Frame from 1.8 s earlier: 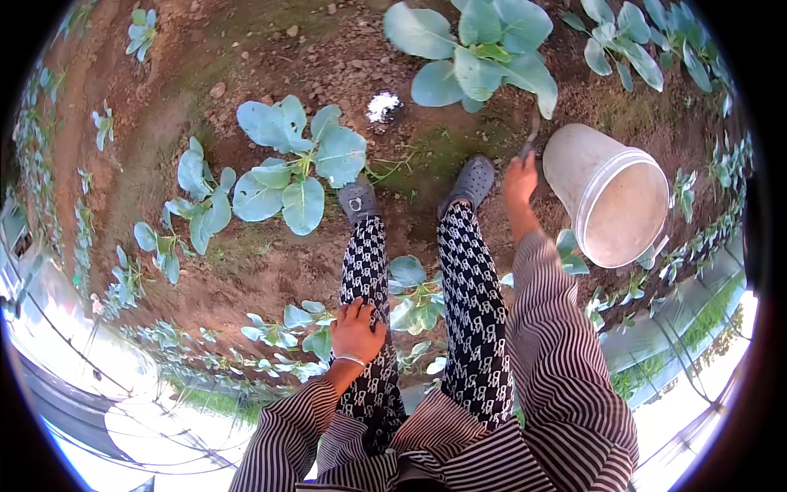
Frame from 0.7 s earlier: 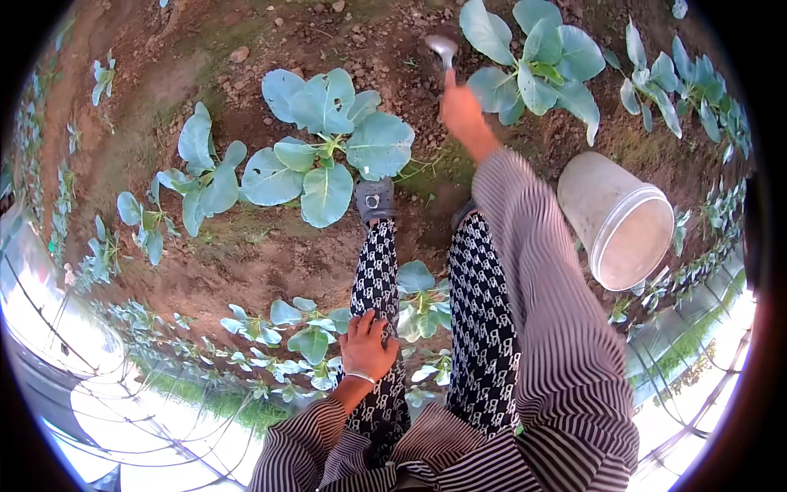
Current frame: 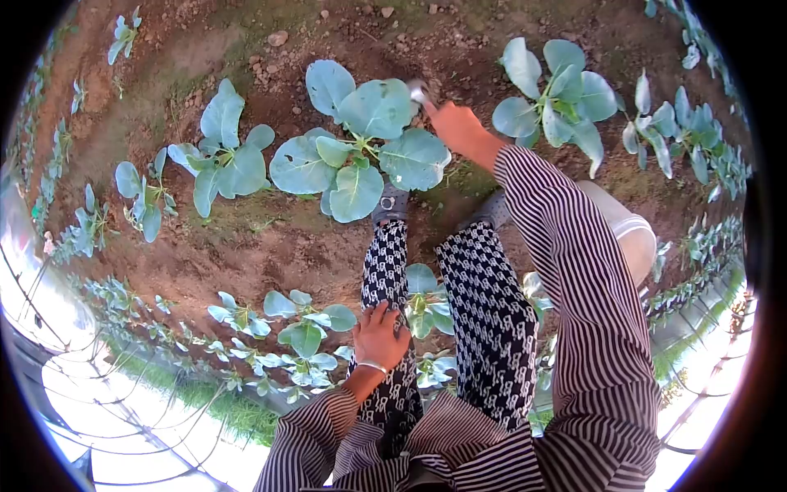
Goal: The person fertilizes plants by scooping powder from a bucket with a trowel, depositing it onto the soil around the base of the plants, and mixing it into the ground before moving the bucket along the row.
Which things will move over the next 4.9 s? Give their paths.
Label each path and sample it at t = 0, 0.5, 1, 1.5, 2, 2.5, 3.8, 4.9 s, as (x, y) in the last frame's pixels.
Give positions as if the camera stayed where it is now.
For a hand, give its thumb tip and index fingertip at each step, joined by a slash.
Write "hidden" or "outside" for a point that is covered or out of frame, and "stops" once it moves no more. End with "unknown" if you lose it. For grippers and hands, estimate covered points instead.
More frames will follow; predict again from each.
white plastic bucket: (625, 234) (625, 234) (625, 234) (625, 234) (625, 234) (625, 234) (607, 250) (712, 240)
metal spoon-like trowel with dark handle: (425, 105) (447, 77) (478, 165) (462, 165) (533, 211) (604, 264) (603, 385) (697, 323)
left hand: (404, 330)/(396, 312) (398, 328)/(391, 311) (400, 329)/(393, 311) (398, 325)/(392, 308) (403, 321)/(399, 303) (530, 329)/(528, 315) (639, 296)/(641, 292) (728, 291)/(728, 282)
right hand: (444, 125)/(431, 103) (459, 100)/(455, 85) (487, 203)/(485, 174) (466, 205)/(473, 171) (525, 234)/(532, 223) (596, 283)/(592, 288) (595, 399)/(598, 388) (695, 334)/(696, 325)

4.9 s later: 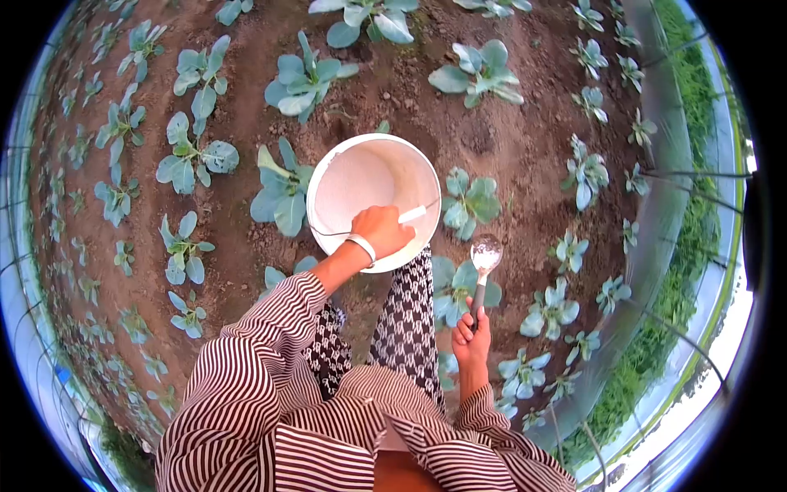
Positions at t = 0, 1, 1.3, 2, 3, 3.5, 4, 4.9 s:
white plastic bucket: (373, 200) (421, 75) stops
metal spoon-like trowel with dark handle: (481, 283) (428, 80) (405, 81) (439, 72) (350, 148) (352, 147) (365, 207) (274, 254)
left hand: (408, 229)/(394, 227) (330, 145)/(322, 142) (350, 272)/(345, 271) (366, 311)/(355, 309) (371, 320)/(358, 316) (367, 319)/(356, 316) (370, 325)/(360, 322) (369, 336)/(361, 334)
right hand: (482, 311)/(470, 303) (434, 86)/(434, 90) (401, 79)/(402, 82) (448, 80)/(446, 89) (356, 157)/(359, 162) (359, 154)/(361, 161) (378, 213)/(380, 216) (285, 255)/(280, 248)

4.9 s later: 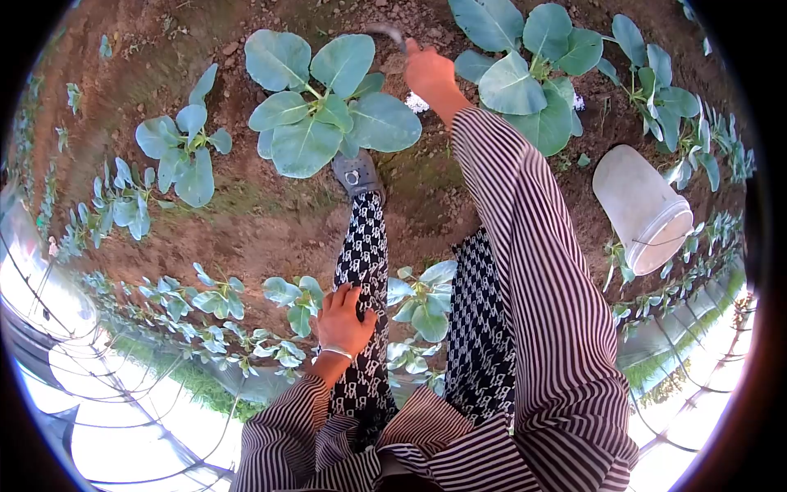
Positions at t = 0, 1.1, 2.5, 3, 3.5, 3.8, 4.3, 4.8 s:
metal spoon-like trowel with dark handle: (398, 41) (462, 97) (590, 196) (555, 183) (608, 73) (612, 112) (613, 121) (627, 166)
left hand: (369, 311)/(357, 288) (369, 307)/(359, 289) (530, 274)/(526, 259) (524, 274)/(524, 260) (516, 273)/(519, 258) (520, 275)/(519, 259) (519, 272)/(517, 256) (522, 273)/(523, 257)
right hand: (409, 64)/(415, 49) (465, 134)/(474, 106) (581, 202)/(587, 203) (547, 197)/(552, 192) (600, 92)/(608, 79) (612, 138)/(615, 118) (610, 141)/(616, 127) (614, 172)/(620, 170)

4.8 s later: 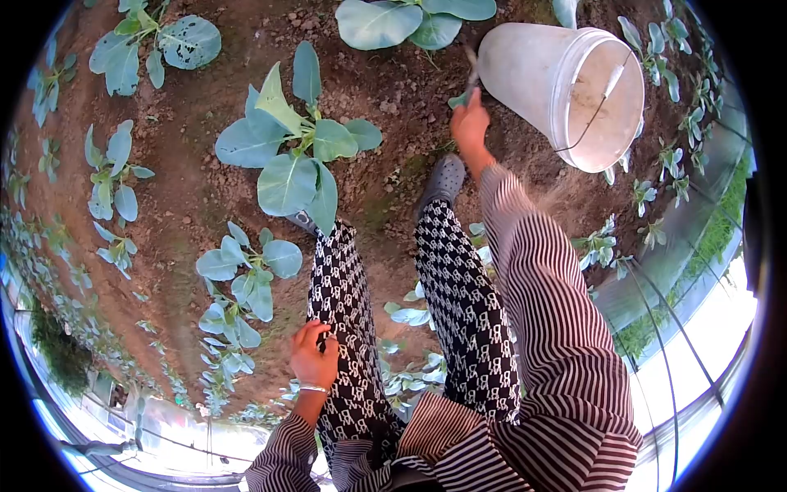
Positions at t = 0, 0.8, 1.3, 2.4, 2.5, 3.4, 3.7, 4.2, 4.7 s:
metal spoon-like trowel with dark handle: (472, 79) (439, 95) (588, 235) (544, 74) (557, 82) (619, 53) outside outside outside
left hand: (330, 339)/(326, 330) (338, 332)/(332, 324) (474, 317)/(460, 293) (522, 178)/(506, 151) (515, 184)/(501, 158) (523, 174)/(499, 157) (517, 170)/(495, 150) (519, 165)/(501, 146) (518, 158)/(500, 142)
right hand: (460, 105)/(471, 89) (431, 116)/(446, 104) (577, 259)/(577, 250) (541, 76)/(534, 83) (555, 88)/(547, 93) (636, 95)/(614, 84) outside outside outside

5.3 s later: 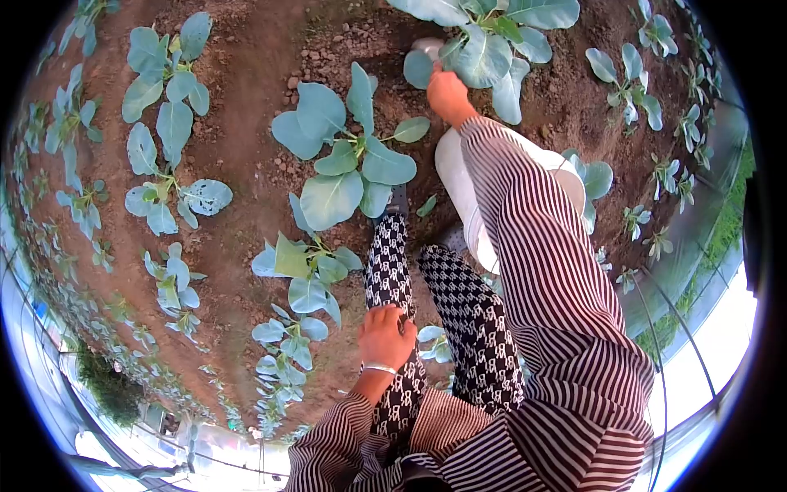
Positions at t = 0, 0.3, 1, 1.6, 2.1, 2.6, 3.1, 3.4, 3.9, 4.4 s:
white plastic bucket: (504, 194) (504, 194) (504, 194) (503, 197) (382, 258) (222, 265) (454, 197) (571, 5) hidden hidden
metal spoon-like trowel with dark handle: (434, 59) (387, 76) (493, 173) (591, 379) (587, 398) (611, 346) (742, 200) hidden hidden hidden
left hand: (408, 324)/(400, 313) (411, 322)/(403, 312) (452, 297)/(435, 274) (573, 231)/(558, 240) (415, 443)/(367, 470) (143, 344)/(162, 375) (348, 369)/(381, 413) (598, 2)/(629, 39) unknown
right hand: (435, 75)/(436, 65) (412, 97)/(398, 76) (497, 230)/(502, 188) (573, 413)/(578, 392) (574, 416)/(574, 409) (607, 355)/(606, 355) (738, 208)/(737, 209) unknown

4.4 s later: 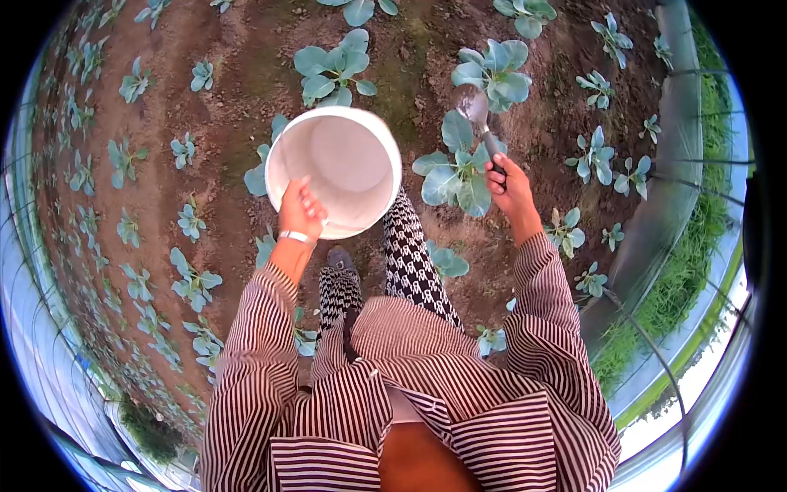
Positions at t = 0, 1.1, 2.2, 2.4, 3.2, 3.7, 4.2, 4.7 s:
white plastic bucket: (333, 172) (421, 84) stops
metal spoon-like trowel with dark handle: (484, 133) (416, 90) (428, 96) (412, 109) (296, 286) (297, 294) (299, 293) (297, 286)
left hand: (305, 176)/(300, 194) (338, 219)/(338, 217) (330, 251)/(333, 249) (323, 286)/(320, 285) (346, 328)/(341, 326) (344, 333)/(341, 331) (345, 332)/(344, 329) (348, 327)/(345, 325)
right hand: (498, 156)/(496, 158) (417, 93)/(419, 96) (433, 113)/(434, 122) (421, 131)/(424, 138) (306, 288)/(312, 288) (304, 295)/(310, 294) (305, 294)/(312, 293) (305, 287)/(313, 288)

